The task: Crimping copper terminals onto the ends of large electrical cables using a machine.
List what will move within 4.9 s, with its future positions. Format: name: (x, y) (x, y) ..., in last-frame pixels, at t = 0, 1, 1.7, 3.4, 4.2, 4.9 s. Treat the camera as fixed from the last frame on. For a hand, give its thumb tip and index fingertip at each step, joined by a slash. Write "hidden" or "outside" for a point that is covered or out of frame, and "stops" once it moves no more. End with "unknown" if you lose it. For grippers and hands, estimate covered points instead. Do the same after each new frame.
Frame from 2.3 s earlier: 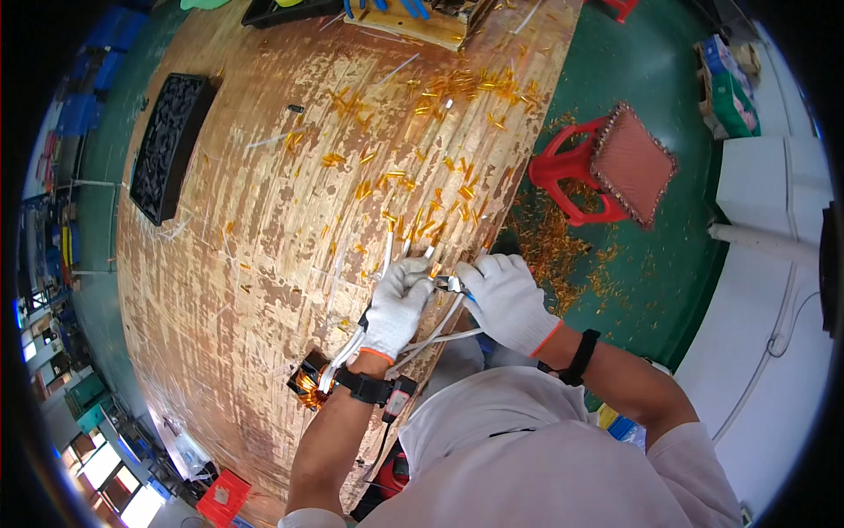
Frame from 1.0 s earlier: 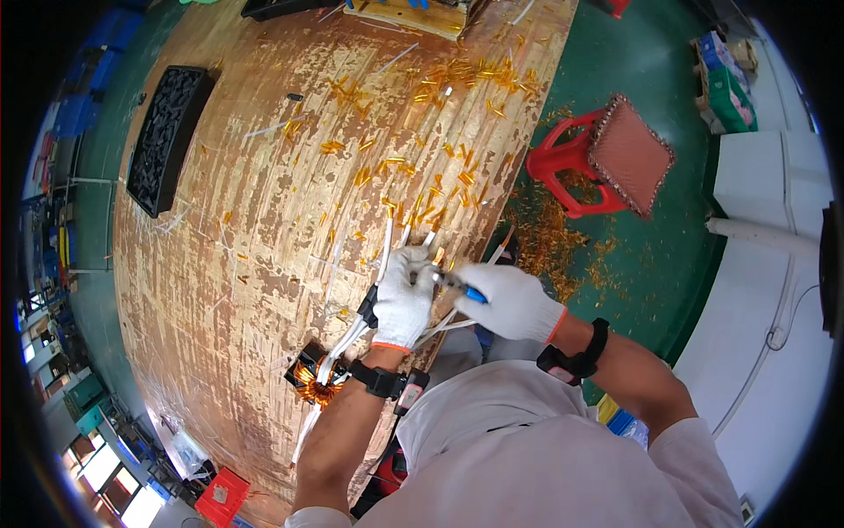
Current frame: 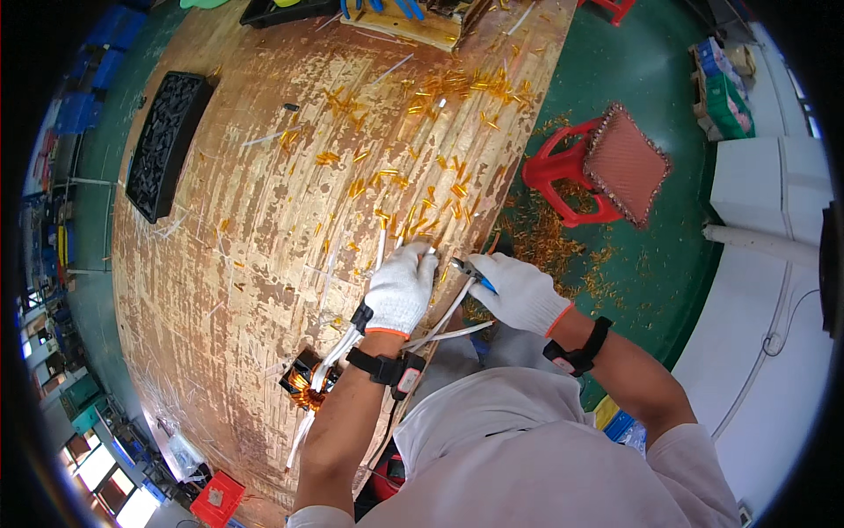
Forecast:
blue-handled wire cutters: (477, 276) (473, 283) (486, 261) (469, 291) (465, 267) (460, 272)
left hand: (429, 260)/(419, 248) (449, 283)/(450, 287) (428, 260)/(407, 244) (445, 286)/(441, 287) (403, 250)/(379, 238) (403, 262)/(391, 263)
right hand: (474, 288)/(476, 264) (470, 292)/(475, 267) (475, 273)/(486, 264) (464, 303)/(468, 289) (460, 282)/(473, 271) (454, 288)/(461, 272)

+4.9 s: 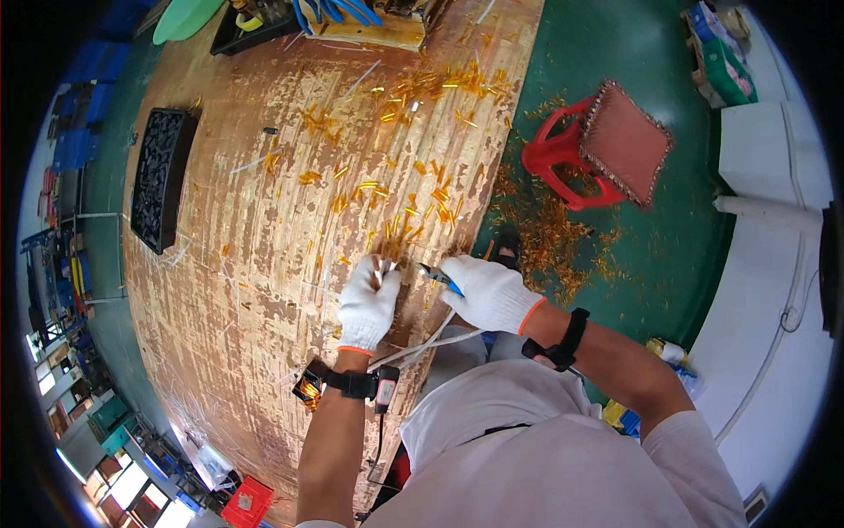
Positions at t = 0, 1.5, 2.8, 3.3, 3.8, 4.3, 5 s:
blue-handled wire cutters: (446, 280) (462, 271) (389, 204) stops
copper toroidal coil with white cables: (311, 387) (314, 394) (349, 385) (355, 373) (348, 373) (330, 377) (349, 298)
left hand: (395, 271)/(384, 272) (430, 279)/(419, 277) (353, 425)/(354, 421) (348, 384)/(355, 385) (332, 394)/(337, 382) (306, 401)/(308, 386) (421, 344)/(332, 261)
right hand: (446, 294)/(452, 277) (439, 274)/(450, 270) (388, 203)/(372, 173) (393, 343)/(371, 323) (402, 344)/(371, 326) (415, 311)/(394, 290) (585, 188)/(567, 168)

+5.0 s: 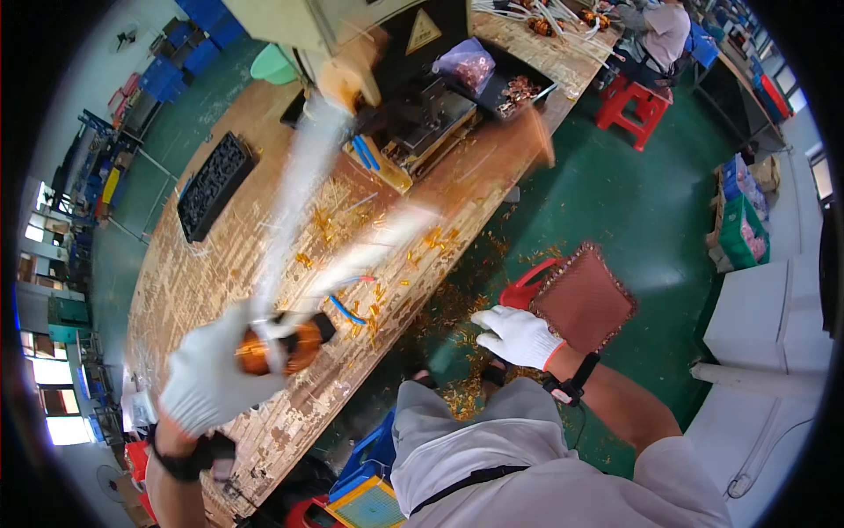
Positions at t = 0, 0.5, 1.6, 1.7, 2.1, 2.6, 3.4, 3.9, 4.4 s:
copper toroidal coil with white cables: (280, 346) (366, 271) (377, 265) (378, 262) (373, 265) (344, 293) (325, 301) (330, 262) (344, 253)
left hand: (276, 371)/(258, 321) (366, 285)/(359, 255) (406, 237)/(399, 225) (406, 236)/(400, 224) (403, 237)/(402, 225) (398, 258)/(385, 238) (381, 245)/(368, 232) (402, 199)/(396, 189) (441, 163)/(426, 157)
right hand: (481, 339)/(478, 320) (523, 287)/(524, 274) (488, 164)/(480, 138) (481, 167)/(468, 142) (487, 184)/(490, 179) (587, 189)/(590, 198) (546, 72)/(543, 74) (496, 93)/(495, 95) (490, 89)/(487, 86)

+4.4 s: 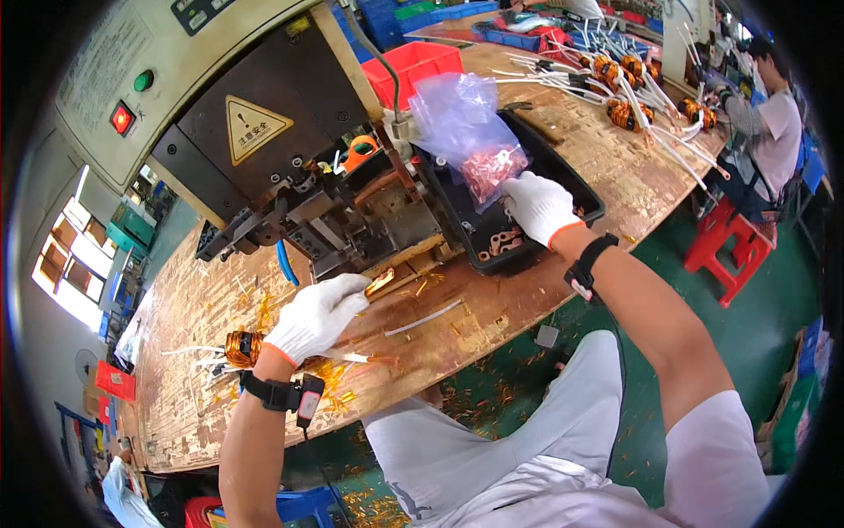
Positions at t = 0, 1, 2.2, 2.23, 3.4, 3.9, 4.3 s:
copper toroidal coil with white cables: (245, 350) (246, 341) (245, 345) (244, 346) (263, 349) stops
copper ring terminal: hidden hidden (405, 282) (405, 281) (390, 260) (370, 250) (364, 246)
left hand: (362, 302)/(361, 284) (398, 300)/(411, 294) (385, 303)/(392, 291) (384, 304)/(391, 290) (284, 331)/(293, 313) (273, 329)/(279, 307) (270, 325)/(279, 308)
right hand: (514, 198)/(514, 194) (505, 193)/(502, 184) (417, 277)/(410, 271) (417, 276)/(410, 272) (397, 248)/(394, 250) (377, 240)/(376, 243) (373, 235)/(375, 241)

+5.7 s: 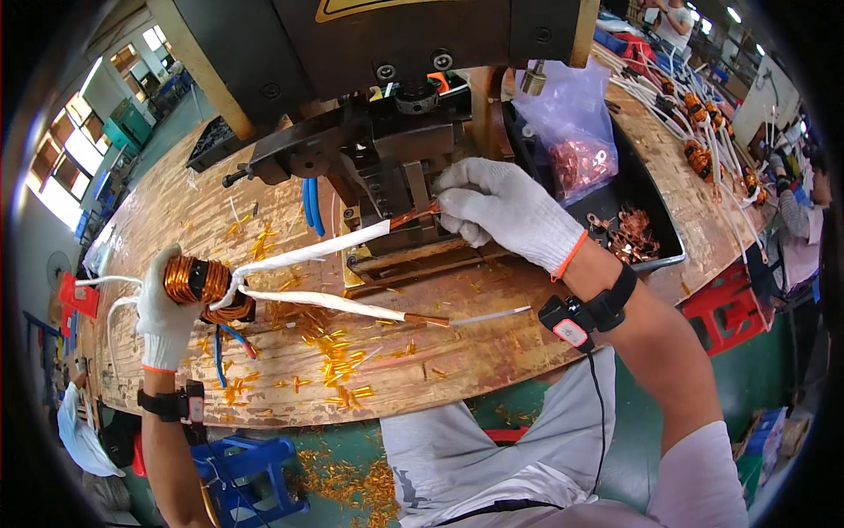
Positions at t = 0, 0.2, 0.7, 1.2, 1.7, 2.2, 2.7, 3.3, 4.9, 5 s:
copper toroidal coil with white cables: (204, 286) (192, 272) (185, 252) (184, 250) (186, 249) (193, 284) (302, 352) (319, 347) (316, 332) (314, 334)
copper ring terminal: (430, 209) (426, 209) (418, 206) (420, 206) (421, 204) (445, 232) (541, 327) (544, 291) (531, 291) (528, 292)
left hand: (197, 296)/(174, 251) (182, 283)/(161, 234) (169, 262)/(152, 213) (168, 260)/(152, 211) (167, 259)/(153, 210) (180, 291)/(162, 244) (284, 348)/(272, 298) (342, 328)/(344, 285) (515, 320)/(512, 324) (511, 322)/(507, 322)
right hand: (446, 199)/(441, 201) (441, 198)/(437, 199) (433, 201)/(435, 205) (429, 200)/(435, 203) (431, 200)/(437, 203) (460, 222)/(465, 228) (556, 316)/(549, 322) (595, 242)/(595, 235) (555, 288)/(550, 276) (550, 302)/(543, 289)

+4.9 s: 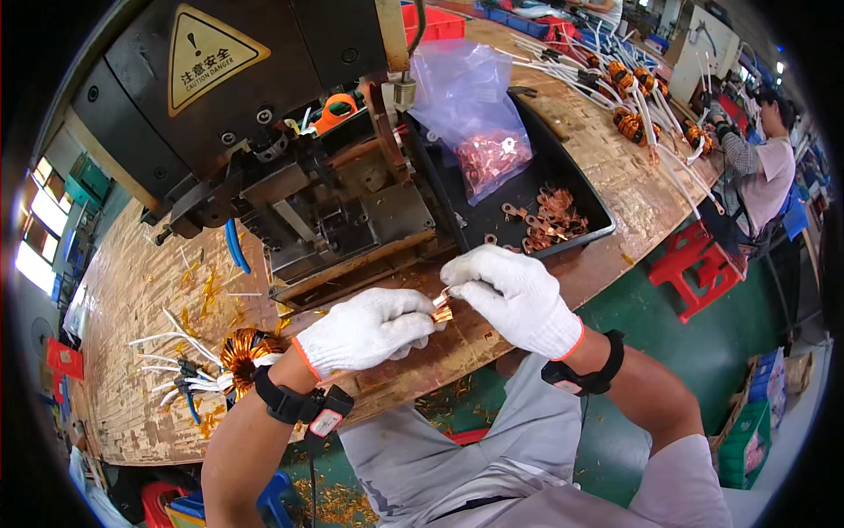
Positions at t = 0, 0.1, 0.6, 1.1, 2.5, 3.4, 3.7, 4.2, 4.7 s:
copper toroidal coil with white cables: (251, 359) (249, 361) (258, 364) (250, 372) (218, 382) (155, 346) (149, 345) (147, 337) (146, 338)
copper ring terminal: (444, 293) (444, 295) (443, 300) (451, 294) (406, 271) (357, 294) (348, 301) (339, 304) (340, 304)
copper ring terminal: (446, 298) (443, 310) (453, 314) (456, 308) (427, 299) (336, 241) (323, 235) stops
left hand: (429, 324)/(433, 328) (426, 327)/(428, 326) (250, 355)/(247, 316) (235, 396)/(225, 367) (215, 387)/(190, 339) (153, 349)/(144, 328) (143, 348)/(134, 327) (135, 342)/(127, 320) (135, 342)/(128, 318)
right hand: (460, 287)/(452, 277) (460, 301)/(450, 290) (466, 309)/(459, 297) (463, 306)/(457, 293) (437, 294)/(430, 289) (352, 235)/(350, 237) (338, 231)/(337, 234) (329, 224)/(336, 227) (328, 228)/(333, 227)

